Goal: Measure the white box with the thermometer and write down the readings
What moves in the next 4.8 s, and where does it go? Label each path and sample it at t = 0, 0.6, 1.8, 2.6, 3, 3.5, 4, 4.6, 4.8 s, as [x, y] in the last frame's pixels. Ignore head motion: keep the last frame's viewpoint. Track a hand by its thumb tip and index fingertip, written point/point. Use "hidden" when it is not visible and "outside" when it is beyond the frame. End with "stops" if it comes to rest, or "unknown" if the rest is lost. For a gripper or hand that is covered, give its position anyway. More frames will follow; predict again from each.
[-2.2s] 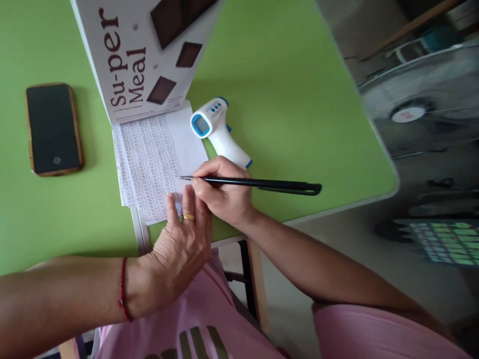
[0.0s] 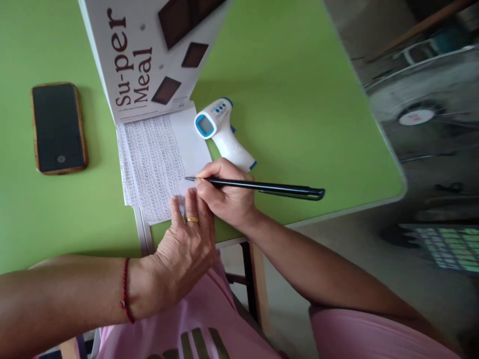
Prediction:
white NutriMotion Super Meal box: [150, 45] [150, 45] [150, 45] [150, 45] [150, 45] [150, 45] [150, 20] outside [170, 5]
white and blue infrared thermometer: [222, 133] [222, 133] [222, 133] [222, 133] [222, 133] [222, 133] [218, 129] [241, 117] [227, 126]
black pen: [251, 186] [255, 185] [254, 184] [262, 186] [215, 157] [207, 162] [201, 163] stops
left hand: [202, 232]/[210, 203] [204, 231]/[209, 202] [201, 231]/[210, 202] [202, 232]/[211, 203] [200, 230]/[207, 204] [265, 237]/[215, 225] unknown
right hand: [199, 178]/[200, 184] [200, 178]/[202, 185] [201, 177]/[203, 184] [204, 177]/[205, 181] [200, 136]/[182, 138] [198, 137]/[182, 134] [208, 150]/[223, 139] [219, 159]/[198, 139] [209, 161]/[191, 146]

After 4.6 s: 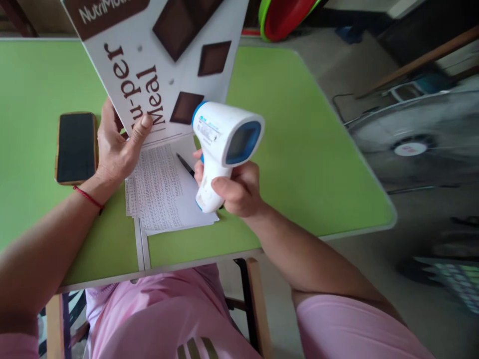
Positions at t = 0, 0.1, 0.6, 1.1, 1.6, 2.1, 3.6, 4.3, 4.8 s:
white NutriMotion Super Meal box: [161, 58] [175, 63] [176, 76] [176, 76] [175, 76] [176, 77] hidden [160, 69] [160, 69]
white and blue infrared thermometer: [222, 150] [213, 155] [198, 159] [196, 160] [196, 160] [193, 162] [213, 151] [213, 156] [213, 156]
black pen: [192, 173] [192, 173] [192, 173] [192, 173] [192, 173] [192, 173] [192, 173] [196, 178] [202, 169]
left hand: [154, 119]/[138, 99] [158, 121]/[145, 109] [156, 129]/[143, 114] [155, 133]/[142, 118] [157, 131]/[141, 119] [158, 131]/[142, 117] unknown
right hand: [208, 179]/[194, 161] [201, 181]/[188, 167] [185, 177]/[187, 175] [182, 177]/[179, 175] [183, 177]/[179, 175] [175, 181]/[184, 179] [210, 166]/[218, 162] [191, 176]/[191, 176] [204, 164]/[184, 155]

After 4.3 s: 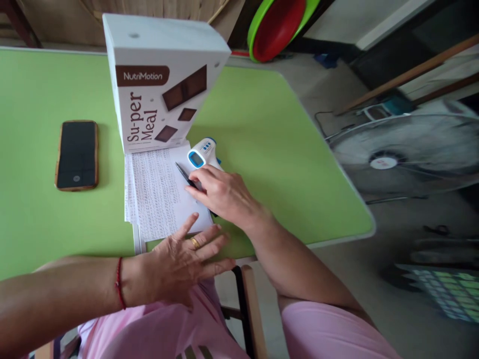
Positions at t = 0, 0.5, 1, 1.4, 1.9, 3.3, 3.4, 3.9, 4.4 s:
black pen: [195, 186] [202, 178] [276, 190] [233, 211] stops
left hand: [201, 294]/[231, 262] [203, 265]/[224, 243] [200, 256]/[212, 232] [201, 256]/[216, 232] [199, 254]/[214, 232] stops
right hand: [189, 185]/[189, 184] [202, 174]/[184, 165] [251, 174]/[225, 156] [194, 202]/[198, 201] [189, 204]/[194, 209] [188, 205]/[194, 214] stops

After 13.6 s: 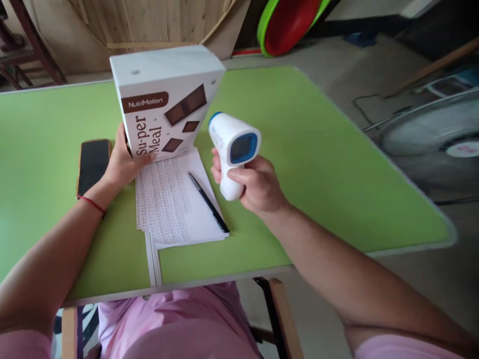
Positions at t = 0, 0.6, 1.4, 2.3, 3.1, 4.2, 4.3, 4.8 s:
white NutriMotion Super Meal box: [166, 105] [168, 110] [168, 108] [170, 110] [155, 92] [170, 103] stops
white and blue infrared thermometer: [232, 152] [194, 166] [198, 163] [207, 170] [266, 141] [215, 159] stops
left hand: [159, 157]/[137, 124] [161, 144]/[150, 143] [163, 151]/[150, 141] [166, 160]/[150, 140] [150, 139]/[141, 127] [197, 196]/[198, 176] [192, 217]/[202, 204] [181, 228]/[188, 207]
right hand: [221, 166]/[213, 162] [195, 184]/[189, 191] [191, 182]/[189, 188] [192, 190]/[200, 188] [228, 173]/[234, 174] [208, 176]/[221, 164] [211, 174]/[221, 163] [215, 170]/[221, 158]

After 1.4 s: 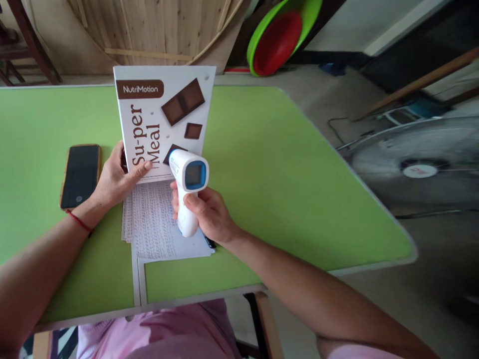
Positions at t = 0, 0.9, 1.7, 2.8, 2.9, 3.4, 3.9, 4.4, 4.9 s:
white NutriMotion Super Meal box: [162, 122] [163, 123] [149, 106] [164, 118] stops
white and blue infrared thermometer: [188, 186] [197, 197] [255, 176] [206, 176] [205, 175] [205, 172] [209, 181] stops
left hand: [154, 164]/[142, 152] [157, 173]/[142, 151] [143, 152]/[134, 138] [187, 214]/[188, 194] [181, 234]/[192, 221] [169, 244]/[178, 221] [187, 256]/[178, 225] [120, 223]/[114, 226] [127, 227]/[127, 227]
right hand: [181, 198]/[179, 202] [181, 207]/[190, 204] [217, 192]/[224, 192] [199, 189]/[211, 178] [202, 188]/[211, 177] [205, 184]/[211, 172] [205, 184]/[215, 172] [164, 254]/[165, 240] [162, 253]/[163, 256]

